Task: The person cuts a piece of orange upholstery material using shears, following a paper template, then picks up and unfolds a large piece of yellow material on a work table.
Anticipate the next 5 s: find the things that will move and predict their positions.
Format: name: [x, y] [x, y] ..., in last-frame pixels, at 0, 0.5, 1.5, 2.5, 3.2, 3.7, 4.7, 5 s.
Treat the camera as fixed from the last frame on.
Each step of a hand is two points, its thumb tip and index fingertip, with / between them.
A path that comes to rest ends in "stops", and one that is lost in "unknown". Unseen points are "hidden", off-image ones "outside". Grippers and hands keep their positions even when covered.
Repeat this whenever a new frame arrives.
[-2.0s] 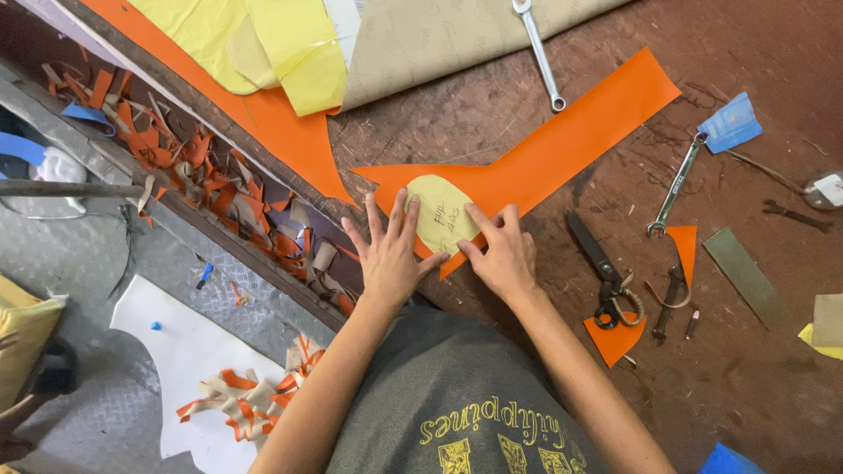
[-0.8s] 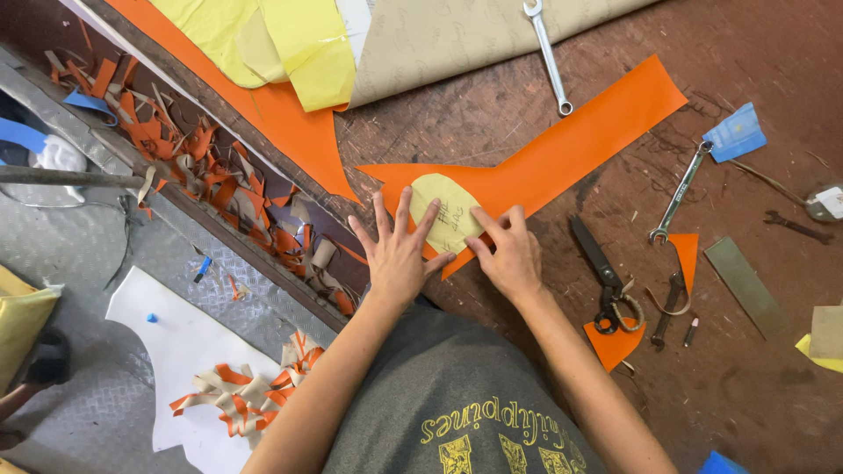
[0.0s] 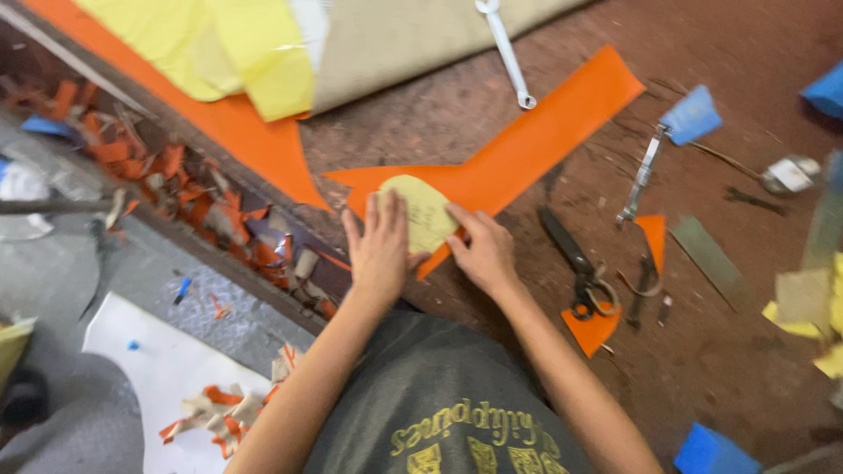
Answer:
large black shears: [582, 269] [582, 269] [582, 269] [582, 269] [582, 269] [582, 269] [560, 247] [580, 248]
small dark wrench: [639, 292] [639, 292] [639, 292] [652, 319] [413, 214] [394, 223] [366, 216] [370, 206]
left hand: [426, 257]/[400, 195] [421, 256]/[411, 193] [423, 257]/[415, 193] [429, 258]/[397, 193] [433, 258]/[392, 204] [417, 252]/[389, 213] [390, 232]/[390, 206] [404, 239]/[384, 205]
right hand: [449, 239]/[451, 204] [444, 239]/[445, 205] [647, 203]/[655, 195] [643, 342]/[656, 342] [440, 237]/[441, 222] [443, 234]/[439, 221] [513, 264]/[539, 238] [560, 297]/[582, 265]

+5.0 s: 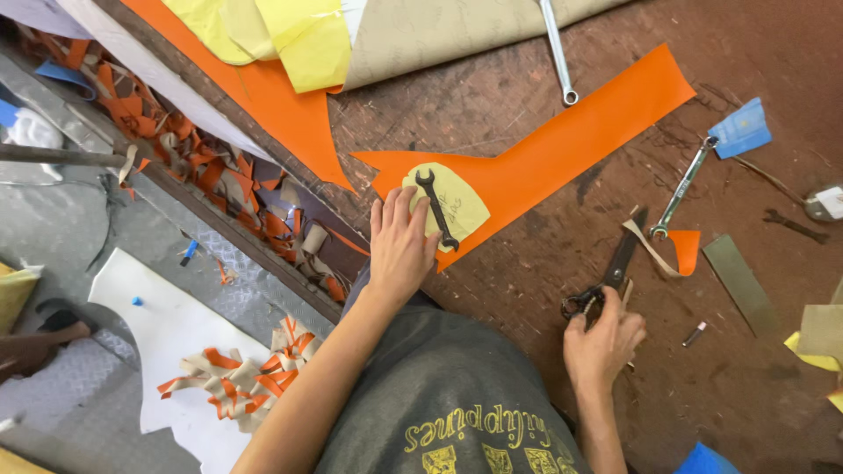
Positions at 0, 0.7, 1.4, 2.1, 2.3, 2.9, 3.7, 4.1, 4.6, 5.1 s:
large black shears: [613, 274] [613, 275] [613, 275] [610, 279] [615, 276] [596, 312] [543, 309] [542, 298] [543, 284] [539, 270]
left hand: [438, 236]/[425, 198] [441, 230]/[425, 186] [443, 234]/[426, 187] [442, 244]/[443, 195] [430, 245]/[457, 208] [442, 249]/[465, 215] [450, 263]/[480, 235] [448, 262]/[479, 232] [451, 264]/[478, 234] [452, 269]/[478, 236]
right hand: [580, 318]/[608, 290] [478, 212]/[492, 199] [475, 217]/[492, 196] [581, 314]/[617, 301] [585, 310]/[620, 307] [586, 361]/[581, 343] [560, 356]/[544, 343] [563, 347]/[547, 334] [567, 334]/[551, 323] [568, 318]/[552, 308]

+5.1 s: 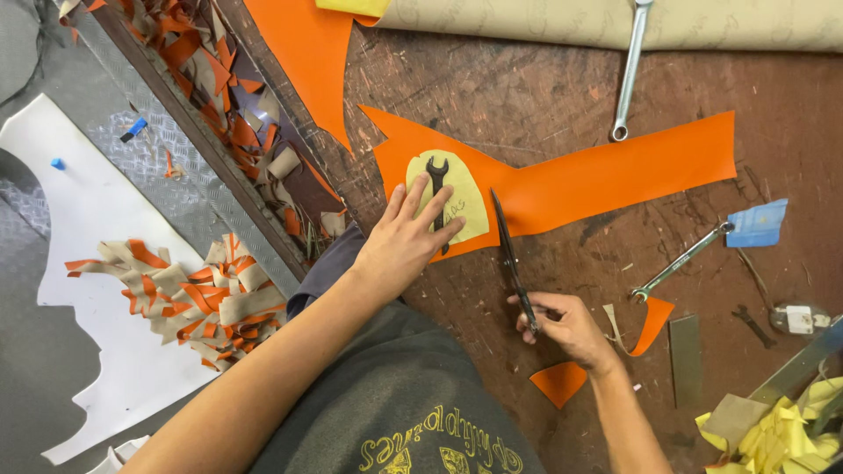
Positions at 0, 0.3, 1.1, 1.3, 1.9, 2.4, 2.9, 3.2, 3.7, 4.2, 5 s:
large black shears: [512, 266] [512, 258] [518, 240] [518, 230] [521, 219] [531, 208] [575, 227] [546, 334] [483, 311] [471, 311] [454, 304]
left hand: [425, 247]/[461, 218] [424, 245]/[457, 217] [431, 247]/[458, 218] [432, 247]/[457, 218] [432, 252]/[455, 221] [434, 255]/[458, 223] [420, 245]/[453, 216] [384, 239]/[397, 222] [415, 268]/[418, 255] [421, 268]/[423, 274] [415, 271]/[418, 271]
right hand: [527, 317]/[513, 303] [531, 306]/[515, 294] [545, 286]/[528, 276] [547, 279]/[530, 269] [560, 265]/[541, 257] [580, 245]/[559, 239] [618, 271]/[603, 266] [584, 376]/[573, 374] [520, 356]/[500, 346] [506, 355]/[489, 346] [484, 352]/[468, 341]

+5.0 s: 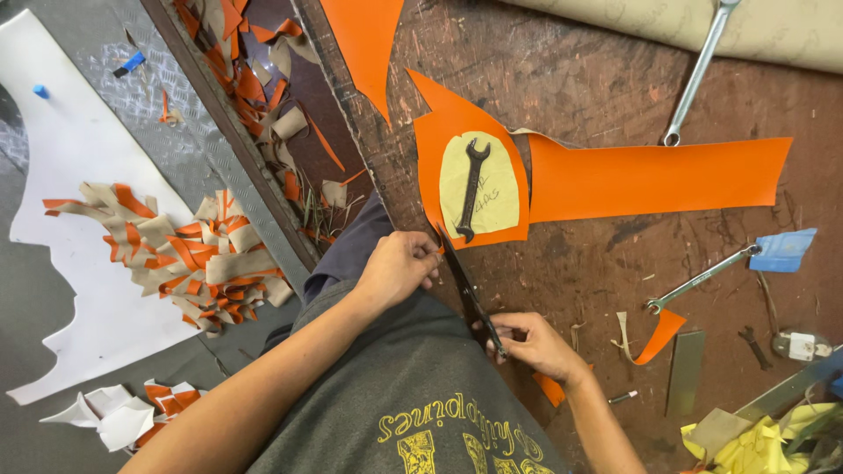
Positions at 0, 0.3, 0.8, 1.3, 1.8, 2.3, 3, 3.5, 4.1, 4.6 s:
large black shears: [469, 292] [462, 291] [450, 279] [448, 262] [452, 253] [456, 245] [460, 236] [463, 227] [483, 231] [488, 234]
left hand: [434, 257]/[436, 257] [432, 255]/[432, 258] [428, 254]/[428, 256] [427, 248]/[428, 251] [426, 251]/[425, 252] [422, 253]/[419, 254] [416, 249]/[415, 244] [412, 244]/[409, 243] [420, 228]/[412, 226] [417, 224]/[416, 221]
right hand: [494, 342]/[478, 329] [485, 341]/[469, 328] [467, 332]/[453, 317] [457, 319]/[445, 302] [452, 313]/[441, 295] [451, 304]/[439, 287] [446, 289]/[435, 273] [445, 279]/[436, 261] [445, 274]/[441, 253] [446, 261]/[445, 240]

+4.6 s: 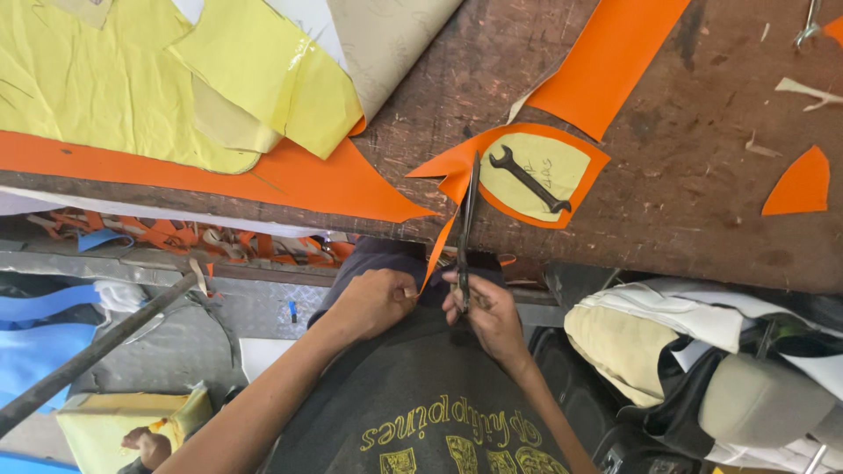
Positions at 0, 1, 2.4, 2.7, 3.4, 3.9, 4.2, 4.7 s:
long orange upholstery strip: [616, 53] [616, 53] [630, 46] [632, 49] [635, 27] [653, 47] [510, 7] [510, 7]
large black shears: [465, 237] [460, 234] [480, 229] [482, 230] [528, 234] [615, 268] [644, 229] [604, 156]
left hand: [411, 302]/[412, 296] [444, 166]/[452, 154] [465, 178]/[475, 167] [465, 179]/[473, 170] [488, 145]/[480, 145] [652, 21]/outside [445, 182]/[448, 163] [377, 244]/[365, 222]
right hand: [458, 296]/[445, 279] [445, 274]/[437, 257] [453, 248]/[448, 231] [452, 240]/[449, 225] [489, 266]/[488, 244] [591, 297]/[591, 276] [643, 258]/[641, 248] [616, 212]/[628, 198]

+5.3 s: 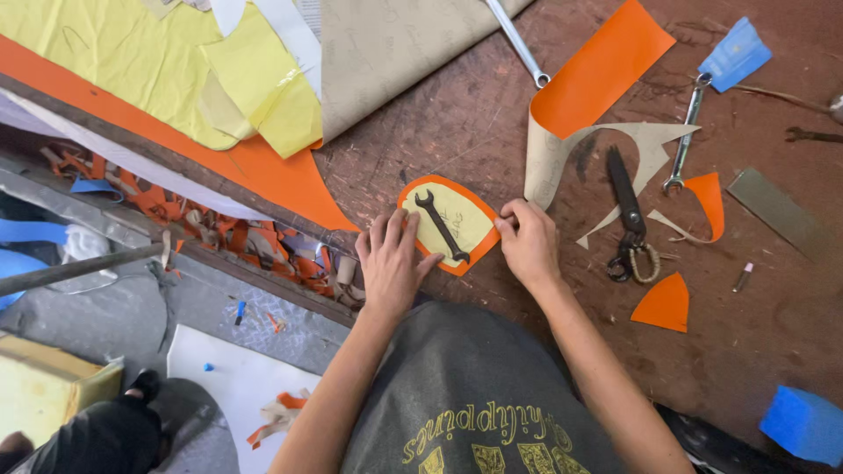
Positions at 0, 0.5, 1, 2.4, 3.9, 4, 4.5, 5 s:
yellow paper template: [447, 222] [454, 210] [453, 200] stops
long orange upholstery strip: [582, 95] [582, 95] [582, 95] [375, 140] [699, 75] stops
arch-shaped orange upholstery piece: [448, 225] [460, 215] [458, 240] [333, 285] [333, 285] [333, 285] [333, 285] [335, 221]
small dark wrench: [441, 226] [450, 213] [528, 209] hidden [454, 288] stops
short pencil stub: [743, 276] [743, 276] [743, 276] [743, 276] [642, 296] [655, 293] [437, 271] [342, 271]
left hand: [440, 257]/[413, 212] [437, 243]/[428, 190] [445, 249]/[427, 190] [286, 273]/[279, 255] [464, 318]/[488, 301] [462, 319]/[484, 301] [341, 275]/[327, 244] [337, 280]/[302, 238]
right hand: [498, 221]/[505, 213] [452, 240]/[466, 214] [531, 236]/[535, 211] [394, 229]/[421, 174] [652, 301]/[669, 299] [661, 297]/[670, 296] [444, 279]/[438, 265] [343, 278]/[339, 270]

